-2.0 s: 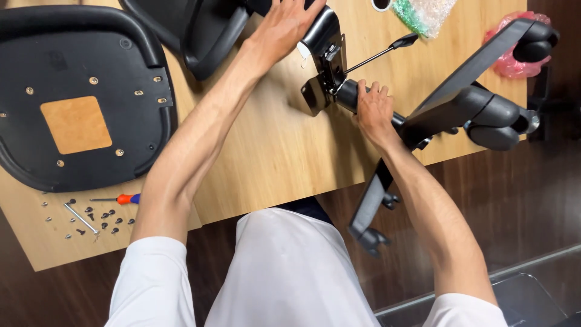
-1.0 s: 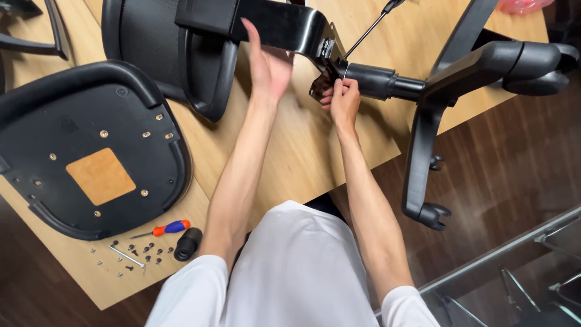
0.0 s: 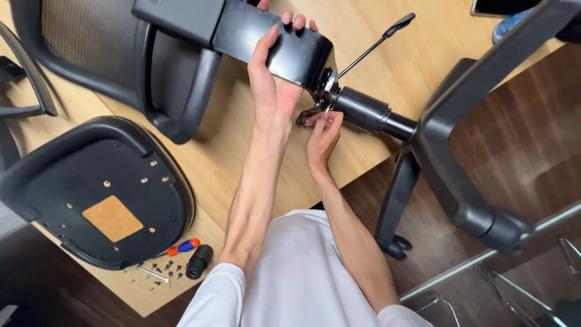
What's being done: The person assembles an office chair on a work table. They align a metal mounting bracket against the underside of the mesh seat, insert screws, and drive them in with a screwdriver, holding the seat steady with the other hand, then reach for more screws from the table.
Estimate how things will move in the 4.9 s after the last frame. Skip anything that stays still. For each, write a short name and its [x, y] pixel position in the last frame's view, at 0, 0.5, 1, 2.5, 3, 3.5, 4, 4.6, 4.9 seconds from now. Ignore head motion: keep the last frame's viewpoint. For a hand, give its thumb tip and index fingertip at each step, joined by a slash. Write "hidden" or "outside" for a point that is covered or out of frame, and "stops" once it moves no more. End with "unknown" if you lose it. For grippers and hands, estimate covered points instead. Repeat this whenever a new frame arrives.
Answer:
black mesh backrest with metal bracket: [154, 55] [165, 75] [142, 116] [109, 164] [115, 156] [102, 169] [110, 154] [126, 164] [126, 164]
wheeled chair base with gas lift and seat plate: [418, 134] [418, 144] [414, 143] [368, 117] [368, 117] [368, 117] [368, 117] [368, 117] [383, 111]
short metal pivot pin: [327, 109] [329, 111] hidden [301, 111] [303, 115] [304, 120] [290, 117] [293, 110] [301, 108]
black plastic bracket cover: [178, 15] [187, 18] [153, 53] hidden hidden hidden hidden hidden hidden
left hand: [277, 33]/[268, 4] [287, 44]/[276, 6] [246, 60]/[238, 31] [209, 70]/[211, 63] [214, 68]/[216, 61] [215, 83]/[223, 63] [193, 82]/[197, 75] [279, 120]/[266, 104] [280, 120]/[285, 115]
right hand: [323, 114]/[321, 117] [324, 116]/[319, 117] [317, 113]/[311, 115] [299, 115]/[296, 121] [300, 119]/[297, 128] [300, 124]/[296, 135] [286, 121]/[283, 131] [290, 113]/[287, 121] [298, 111]/[295, 125]

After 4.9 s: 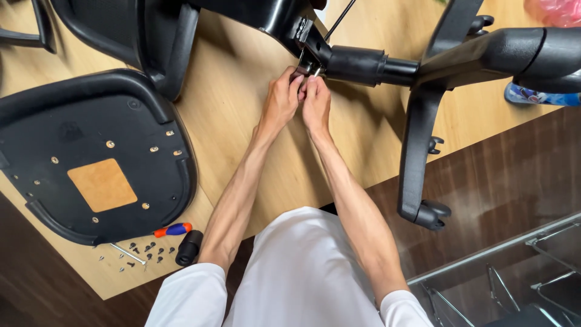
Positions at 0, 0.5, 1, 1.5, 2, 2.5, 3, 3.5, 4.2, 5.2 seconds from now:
black mesh backrest with metal bracket: [138, 32] [138, 32] [138, 32] [138, 32] [138, 32] [138, 32] [138, 32] [138, 32] [138, 32] [58, 29]
wheeled chair base with gas lift and seat plate: [421, 74] [437, 62] [432, 56] [416, 64] [357, 63] [357, 63] [357, 63] [357, 63] [357, 63] [380, 33]
short metal pivot pin: [317, 73] [329, 69] [327, 82] [314, 88] [253, 123] [180, 223] [142, 277] [114, 272] stops
left hand: [298, 75]/[303, 73] [313, 63]/[312, 64] [314, 56]/[311, 52] [312, 69]/[310, 65] [265, 96]/[263, 89] [145, 219]/[148, 217] [166, 232]/[174, 232] [141, 235]/[143, 236] [216, 18]/[193, 14] [146, 45]/[171, 33]
right hand: [311, 76]/[303, 90] [324, 72]/[318, 88] [325, 87]/[316, 97] [322, 86]/[316, 93] [281, 107]/[282, 112] [166, 208]/[166, 201] [183, 198]/[187, 194] [216, 142]/[219, 139] [379, 82]/[408, 49] [372, 30]/[404, 1]

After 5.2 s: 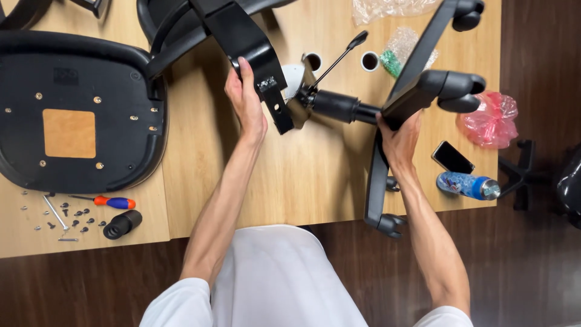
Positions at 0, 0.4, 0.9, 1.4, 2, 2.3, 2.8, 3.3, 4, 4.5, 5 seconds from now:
black mesh backrest with metal bracket: [202, 25] [206, 33] [214, 46] [214, 48] [217, 50] [215, 51] [224, 65] [209, 65] [211, 94] stops
wheeled chair base with gas lift and seat plate: [386, 116] [413, 92] [439, 67] [387, 35] stops
black plastic bracket cover: [211, 9] [204, 15] [207, 42] [205, 54] [212, 75] [215, 74] [222, 86] [202, 89] [175, 129] [66, 116] [72, 145]
left hand: [239, 60]/[256, 60] [235, 84]/[250, 79] [240, 122]/[249, 129] [245, 130]/[254, 139] [259, 154]/[265, 160] [258, 151]/[253, 159] [265, 131]/[260, 127] [260, 129]/[256, 128] [190, 129]/[194, 120] [92, 120]/[87, 121] [114, 179]/[107, 178]
right hand: [378, 115]/[402, 105] [409, 81]/[442, 77] [453, 44]/[485, 46] [270, 87]/[276, 75] [219, 88]/[236, 55] [217, 80]/[224, 51] [223, 74]/[225, 63] [213, 71]/[215, 63] [203, 105]/[195, 98] [179, 136]/[176, 128] [154, 171]/[154, 166]

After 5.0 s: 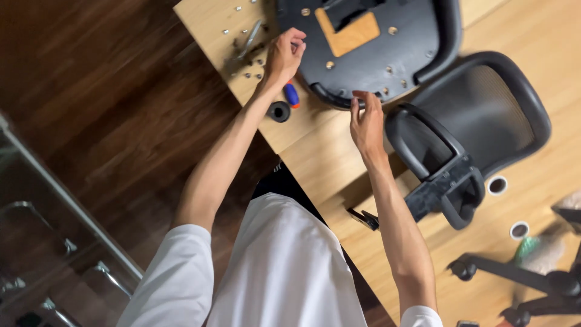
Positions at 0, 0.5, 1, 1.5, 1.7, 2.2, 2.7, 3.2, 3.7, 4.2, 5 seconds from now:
black mesh backrest with metal bracket: [465, 141] [465, 141] [465, 141] [465, 141] [465, 141] [451, 133] [449, 131] [452, 127] [452, 134] [453, 137] [455, 137]
orange and blue screwdriver: [289, 91] [292, 94] [285, 89] [429, 121] [485, 170] [472, 176] [473, 161] [478, 155] [478, 155] [476, 157] [490, 150]
left hand: [301, 44]/[299, 36] [246, 96]/[241, 91] [240, 97]/[236, 90] [385, 78]/[390, 65] [435, 149]/[446, 126] [433, 166]/[447, 140] [434, 166]/[446, 141] [438, 163]/[449, 141] [445, 153]/[447, 150] stops
right hand: [354, 100]/[355, 95] [295, 95]/[301, 96] [288, 104]/[297, 99] [424, 139]/[433, 133] [476, 181]/[485, 180] [476, 184]/[481, 185] [494, 156]/[488, 179] [489, 154]/[504, 153] [487, 147]/[505, 156] [489, 145]/[505, 157] [488, 143]/[510, 146]

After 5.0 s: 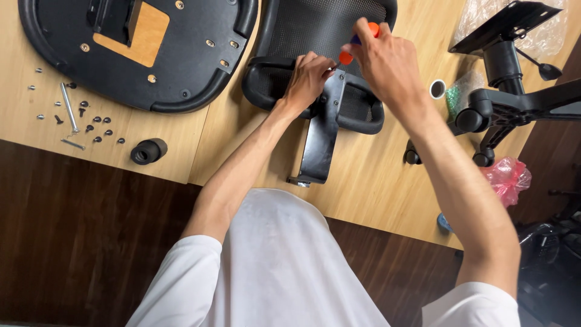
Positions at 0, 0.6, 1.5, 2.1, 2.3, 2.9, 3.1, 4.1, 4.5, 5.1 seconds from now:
orange and blue screwdriver: [350, 53] [352, 58] [353, 67] [356, 60] [354, 70] [355, 63] [354, 61] [363, 65] [386, 64] [393, 74]
small black screw: [328, 74] [328, 73] [328, 75] [327, 73] [327, 72] [328, 74] [328, 73] [328, 71] [328, 71] [344, 37]
left hand: [335, 72]/[333, 67] [335, 70]/[331, 68] [333, 74]/[336, 65] [338, 70]/[336, 67] [339, 74]/[334, 69] [340, 72]/[334, 66] [340, 71]/[336, 68] [336, 76]/[334, 70] [332, 78]/[331, 71] [348, 42]/[341, 37]
right hand: [342, 48]/[364, 33] [354, 49]/[375, 32] [354, 56]/[364, 39] [356, 55]/[368, 29] [353, 55]/[370, 41] [357, 50]/[371, 40] [358, 52]/[371, 35] [368, 47]/[384, 42] [410, 45]/[411, 52] [426, 67]/[408, 76]

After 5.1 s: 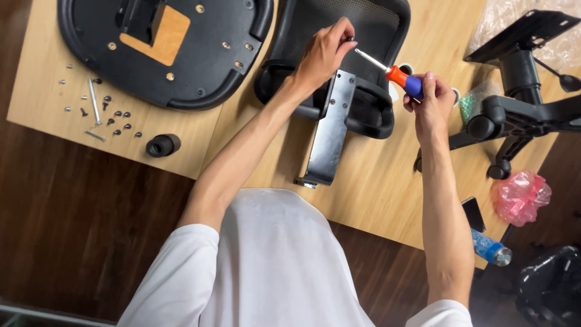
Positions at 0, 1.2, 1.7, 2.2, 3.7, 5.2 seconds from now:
black mesh backrest with metal bracket: [334, 65] [334, 65] [334, 65] [324, 60] [320, 64] [322, 68]
orange and blue screwdriver: [398, 77] [196, 120] [274, 67] [379, 93] [367, 73] [364, 69]
small black screw: [350, 39] hidden [140, 115] stops
left hand: [354, 45]/[348, 39] [158, 118]/[162, 119] [197, 42]/[188, 38] [341, 87]/[343, 65] [340, 91]/[336, 66] [319, 80]/[310, 67]
right hand: [430, 71]/[413, 80] [200, 133]/[197, 124] [275, 83]/[286, 65] [383, 100]/[388, 92] [367, 62]/[384, 62] [383, 63]/[384, 49]

